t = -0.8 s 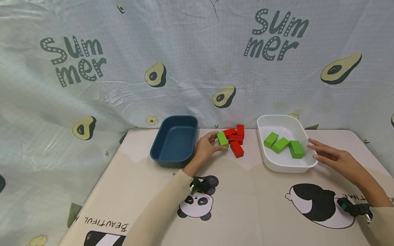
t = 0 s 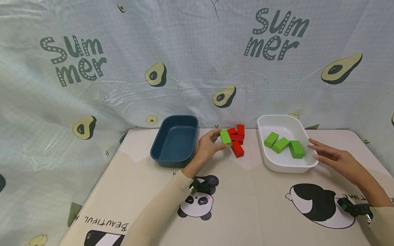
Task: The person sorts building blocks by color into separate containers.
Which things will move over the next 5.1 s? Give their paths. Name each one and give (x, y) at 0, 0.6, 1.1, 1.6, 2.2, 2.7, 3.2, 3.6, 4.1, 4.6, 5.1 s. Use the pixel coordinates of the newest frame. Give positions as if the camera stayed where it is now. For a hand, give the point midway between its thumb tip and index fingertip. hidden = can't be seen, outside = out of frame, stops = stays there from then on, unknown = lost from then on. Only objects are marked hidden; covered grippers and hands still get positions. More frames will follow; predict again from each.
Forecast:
green block: (225, 138) (230, 137) (234, 138) (236, 138) (239, 138) (242, 139) (246, 139) (249, 140) (254, 142) (259, 142) (267, 142)
left hand: (223, 138) (227, 138) (231, 138) (233, 138) (236, 138) (239, 139) (243, 139) (246, 141) (252, 143) (257, 143) (264, 143)

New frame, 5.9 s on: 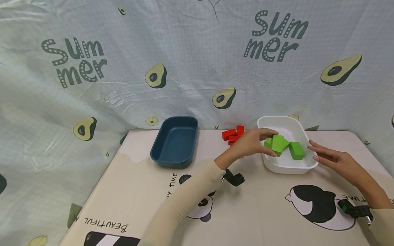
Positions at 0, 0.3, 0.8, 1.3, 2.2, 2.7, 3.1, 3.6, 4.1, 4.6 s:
green block: (278, 144) (279, 144) (284, 146) (286, 147) (290, 149) (290, 150) (288, 151) (287, 153) (287, 155) (283, 156)
left hand: (274, 145) (275, 145) (282, 147) (283, 148) (288, 149) (288, 150) (286, 151) (285, 153) (284, 157) (284, 152)

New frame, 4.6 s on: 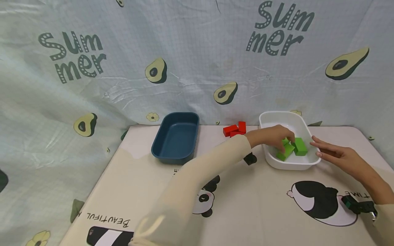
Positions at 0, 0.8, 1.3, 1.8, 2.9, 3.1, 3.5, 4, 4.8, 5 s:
left hand: (286, 148) (276, 143) (265, 145) (249, 147) (212, 138) (205, 138) (192, 138) (167, 142) (154, 145) (153, 146)
right hand: (312, 147) (311, 148) (312, 148) (312, 148) (312, 148) (307, 147) (299, 150) (282, 151) (246, 149) (241, 147)

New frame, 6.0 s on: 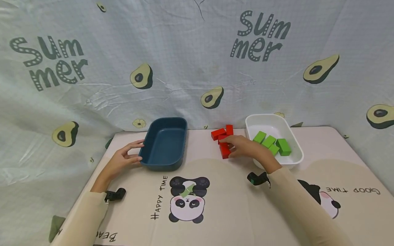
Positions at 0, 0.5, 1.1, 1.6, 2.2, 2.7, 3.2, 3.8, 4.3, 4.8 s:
red block: (225, 150) (218, 153) (218, 153) (218, 153) (214, 149) (210, 147) (207, 145) (200, 142) (195, 141) (189, 139)
right hand: (221, 151) (216, 152) (217, 153) (217, 153) (213, 149) (208, 146) (204, 144) (196, 142) (190, 141) (184, 139)

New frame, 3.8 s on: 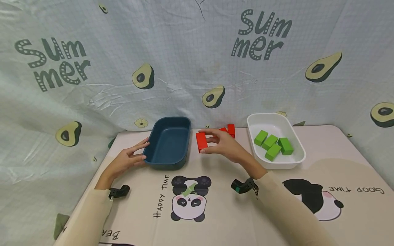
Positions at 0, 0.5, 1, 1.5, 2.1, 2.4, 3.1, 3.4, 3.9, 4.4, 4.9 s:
red block: (201, 141) (197, 141) (190, 138) (183, 138) (169, 134) (165, 131) (164, 130) (163, 133) (166, 138) (167, 142) (168, 142)
right hand: (197, 141) (192, 141) (186, 139) (179, 138) (165, 134) (162, 132) (160, 130) (160, 133) (162, 137) (163, 138) (161, 133)

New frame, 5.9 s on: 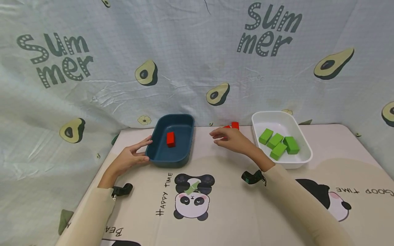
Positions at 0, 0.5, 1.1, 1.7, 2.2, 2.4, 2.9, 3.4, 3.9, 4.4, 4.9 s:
red block: (231, 137) (231, 137) (230, 137) (230, 138) (226, 146) (225, 148) (221, 149) stops
right hand: (210, 139) (226, 136) (229, 139) (229, 138) (225, 144) (224, 146) (220, 149) (218, 147) (217, 150) stops

